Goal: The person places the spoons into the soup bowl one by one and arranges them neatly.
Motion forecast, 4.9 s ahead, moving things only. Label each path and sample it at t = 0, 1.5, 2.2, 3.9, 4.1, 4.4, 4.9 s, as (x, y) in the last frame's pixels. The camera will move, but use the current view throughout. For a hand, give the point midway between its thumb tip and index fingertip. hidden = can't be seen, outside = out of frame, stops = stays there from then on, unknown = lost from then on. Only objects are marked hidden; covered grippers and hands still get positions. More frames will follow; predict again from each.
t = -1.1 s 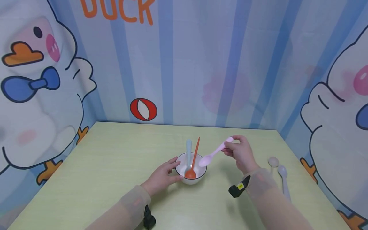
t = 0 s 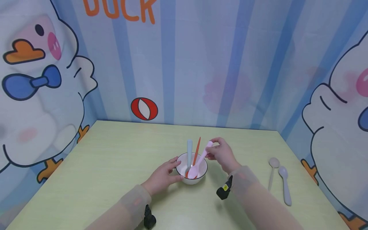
right hand: (206, 143) (197, 142) (200, 143) (238, 154) (241, 156) (247, 157) (256, 160)

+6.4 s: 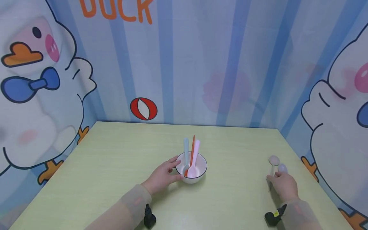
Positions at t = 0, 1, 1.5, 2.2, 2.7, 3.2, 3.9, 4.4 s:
beige thin-handled spoon: (273, 170) (268, 169) (267, 169) (261, 168) (260, 168) (260, 169) (257, 170) (258, 167)
right hand: (264, 171) (264, 173) (264, 176) (263, 177) (261, 177) (260, 178) (258, 178) (260, 171)

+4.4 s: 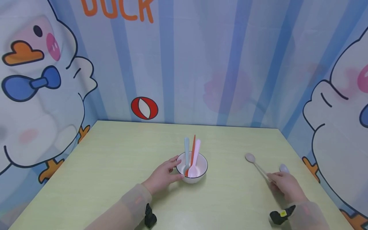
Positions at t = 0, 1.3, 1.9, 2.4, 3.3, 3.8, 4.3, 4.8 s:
beige thin-handled spoon: (259, 167) (265, 163) (268, 165) (265, 164) (250, 157) (238, 153) (221, 151) (208, 154)
right hand: (261, 171) (272, 160) (277, 161) (277, 159) (260, 149) (250, 142) (232, 137) (218, 137)

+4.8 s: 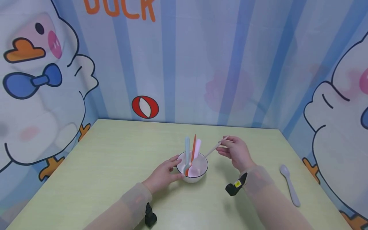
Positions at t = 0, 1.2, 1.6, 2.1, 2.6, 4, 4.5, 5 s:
beige thin-handled spoon: (208, 154) (198, 157) stops
right hand: (219, 137) (202, 139) (202, 140) (202, 144) (208, 144) (247, 160) (265, 165) (282, 168)

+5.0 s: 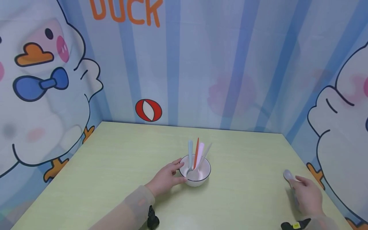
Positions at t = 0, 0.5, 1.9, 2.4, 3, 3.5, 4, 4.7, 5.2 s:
lavender plastic spoon: (290, 181) (290, 181) (291, 188) (290, 186) (288, 183) (283, 179) (280, 178) stops
right hand: (286, 173) (288, 183) (285, 191) unknown

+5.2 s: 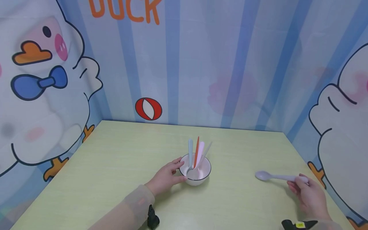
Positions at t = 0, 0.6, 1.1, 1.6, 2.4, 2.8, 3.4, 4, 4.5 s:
lavender plastic spoon: (281, 177) (278, 176) (275, 173) (267, 169) (249, 160) (240, 156) (223, 155) (212, 158) (206, 162)
right hand: (290, 171) (290, 167) (285, 164) (277, 159) (260, 149) (251, 145) (234, 142) (222, 144) (214, 147)

